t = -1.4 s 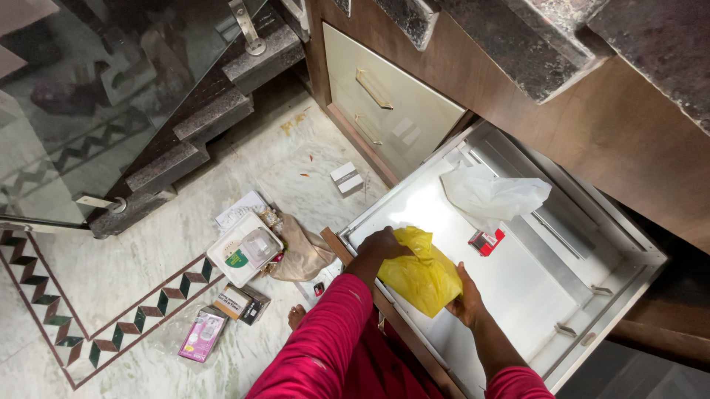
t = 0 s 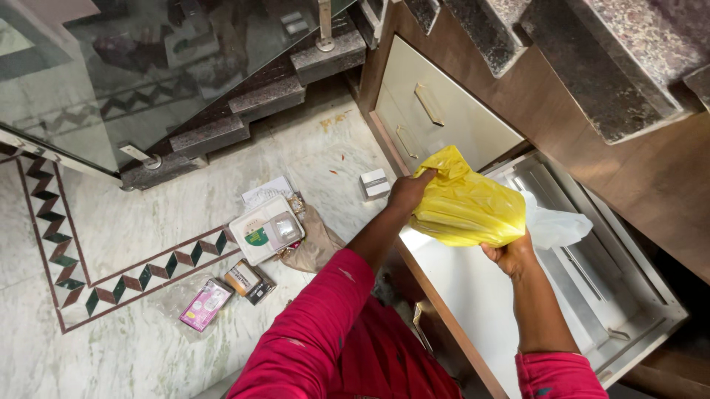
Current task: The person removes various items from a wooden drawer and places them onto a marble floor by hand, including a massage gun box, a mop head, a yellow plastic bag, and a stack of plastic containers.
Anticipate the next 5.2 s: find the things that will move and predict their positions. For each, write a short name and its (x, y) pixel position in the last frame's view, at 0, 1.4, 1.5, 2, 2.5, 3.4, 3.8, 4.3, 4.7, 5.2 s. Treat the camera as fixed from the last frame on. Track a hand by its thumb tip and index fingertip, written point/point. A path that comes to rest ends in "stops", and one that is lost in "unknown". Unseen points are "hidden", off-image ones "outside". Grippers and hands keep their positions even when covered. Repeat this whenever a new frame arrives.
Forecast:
yellow plastic bag with clear containers: (466, 204) (261, 234) (261, 238) (262, 240) (257, 235) (256, 233) (251, 233) (247, 248) stops
left hand: (434, 171)/(431, 186) (213, 239)/(222, 239) (214, 245)/(220, 243) (234, 258)/(238, 257) (250, 255)/(248, 253) (277, 250)/(268, 247) (273, 249)/(262, 249) (268, 254)/(265, 262) (259, 236)/(260, 243) (258, 193)/(266, 191)
right hand: (507, 210)/(488, 215) (276, 201)/(274, 214) (276, 206)/(274, 218) (259, 205)/(263, 207) (239, 205)/(245, 206) (262, 210)/(258, 208) (263, 209)/(257, 208) (279, 223)/(280, 206) (298, 217)/(309, 205) (305, 180)/(317, 171)

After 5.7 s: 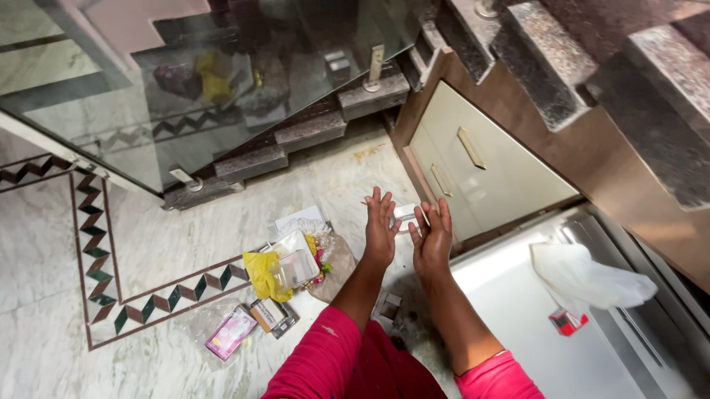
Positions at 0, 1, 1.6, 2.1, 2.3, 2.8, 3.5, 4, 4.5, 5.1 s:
white plastic bag: (588, 280) (588, 280) (522, 278) (507, 293) (506, 297) (506, 300) (512, 304) (520, 310) (525, 300) (514, 253)
small red and black box: (568, 321) (568, 321) (568, 321) (571, 325) (569, 326) (552, 316) (571, 323) (547, 295) (541, 284) (525, 243)
left hand: (366, 198)/(377, 187) (576, 270)/(563, 266) (550, 281)/(524, 275) (528, 288)/(513, 278) (525, 291)/(512, 282) (520, 291)/(510, 285) (525, 292)/(512, 283) (544, 294)/(532, 282) (537, 283)/(528, 273) (519, 246)/(515, 235)
right hand: (433, 208)/(441, 199) (627, 311)/(630, 314) (564, 299)/(566, 302) (585, 315)/(573, 318) (571, 326)/(595, 340) (566, 322)/(582, 336) (563, 328)/(595, 317) (545, 309)/(561, 293) (556, 299)/(566, 289) (540, 258)/(531, 244)

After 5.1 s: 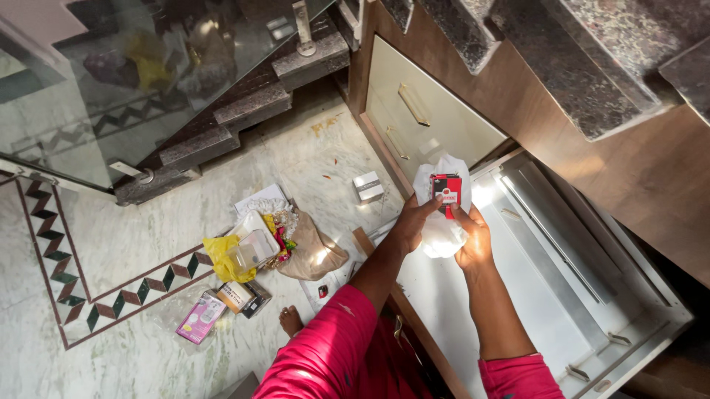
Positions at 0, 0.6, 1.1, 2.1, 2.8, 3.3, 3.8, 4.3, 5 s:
white plastic bag: (442, 206) (302, 160) (257, 209) (290, 247) (285, 222) (272, 242) stops
small red and black box: (446, 194) (299, 148) (251, 200) (286, 241) (291, 222) (278, 237) stops
left hand: (441, 197)/(441, 188) (296, 154)/(301, 147) (250, 206)/(253, 203) (284, 243)/(288, 244) (290, 229)/(275, 229) (284, 231)/(270, 234) (255, 237)/(251, 238) (248, 234)/(251, 230) (453, 230)/(466, 209)
right hand: (457, 206)/(451, 194) (308, 154)/(310, 146) (261, 204)/(262, 200) (292, 242)/(293, 239) (299, 230)/(299, 223) (294, 231)/(296, 227) (283, 227)/(288, 221) (289, 240)/(295, 229) (472, 264)/(483, 244)

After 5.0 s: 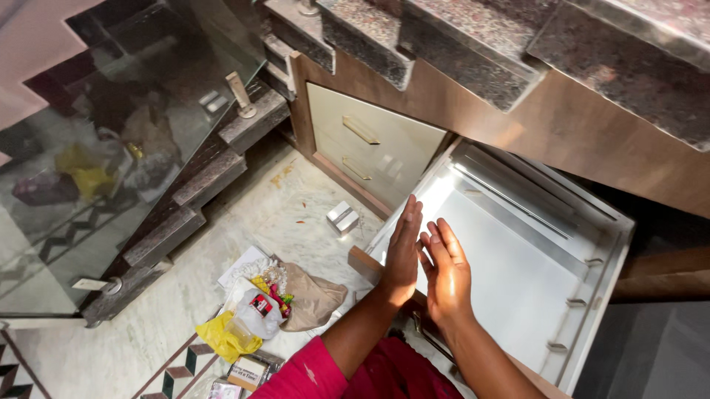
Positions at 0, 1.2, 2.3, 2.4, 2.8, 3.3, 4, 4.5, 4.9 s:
long silver metal strip: (518, 216) (517, 225) (503, 251) (501, 253) (494, 248) (432, 210) (236, 247) (179, 290) (200, 293)
left hand: (408, 215)/(413, 197) (463, 243)/(443, 240) (464, 243)/(444, 242) (464, 242)/(444, 241) (455, 221)/(439, 225) (387, 197)/(384, 187) (153, 279)/(153, 269) (128, 350)/(126, 346) (178, 353)/(179, 350)
right hand: (435, 240)/(439, 222) (530, 260)/(546, 245) (533, 280)/(534, 273) (532, 282)/(533, 274) (533, 277)/(533, 267) (511, 244)/(516, 221) (369, 204)/(360, 182) (256, 215)/(255, 210) (214, 288)/(215, 281)

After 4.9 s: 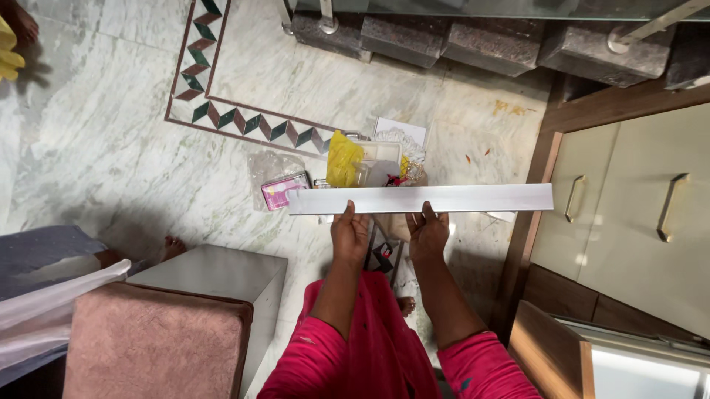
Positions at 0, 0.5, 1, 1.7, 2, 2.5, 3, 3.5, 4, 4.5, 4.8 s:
long silver metal strip: (420, 199) (442, 207) (454, 210) (442, 193) (441, 193) (412, 212) stops
left hand: (350, 205)/(350, 199) (359, 229)/(361, 227) (388, 251)/(387, 256) (385, 231)/(378, 227) (389, 228)/(381, 222) (395, 260)/(381, 255) (445, 250)/(436, 236) (625, 339)/(631, 307) outside outside outside
right hand: (427, 204)/(433, 196) (425, 214)/(428, 210) (438, 221)/(440, 216) (428, 202)/(430, 201) (428, 209)/(428, 212) (403, 267)/(404, 264) (449, 265)/(452, 259) (624, 358)/(632, 334) outside outside outside

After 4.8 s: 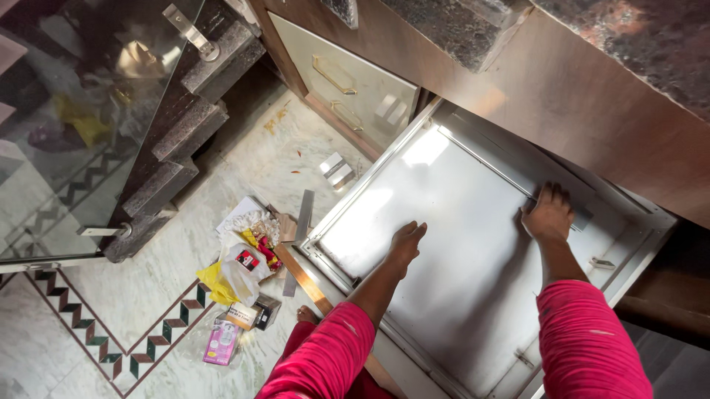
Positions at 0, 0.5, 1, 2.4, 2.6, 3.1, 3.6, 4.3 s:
shorter silver metal strip: (510, 170) (493, 175) (461, 205) (230, 179) (172, 185) (125, 234) (198, 272) (286, 237)
left hand: (425, 226)/(414, 225) (424, 228)/(412, 227) (419, 220)/(410, 219) (163, 216)/(177, 204) (109, 234)/(124, 221) (83, 282)/(95, 270) (181, 296)/(185, 293) (278, 293)/(278, 290)
right hand: (521, 207)/(550, 180) (513, 220)/(537, 192) (483, 253)/(504, 227) (305, 136)/(305, 141) (228, 137)/(224, 136) (145, 201)/(146, 197) (229, 242)/(228, 243) (300, 215)/(302, 213)

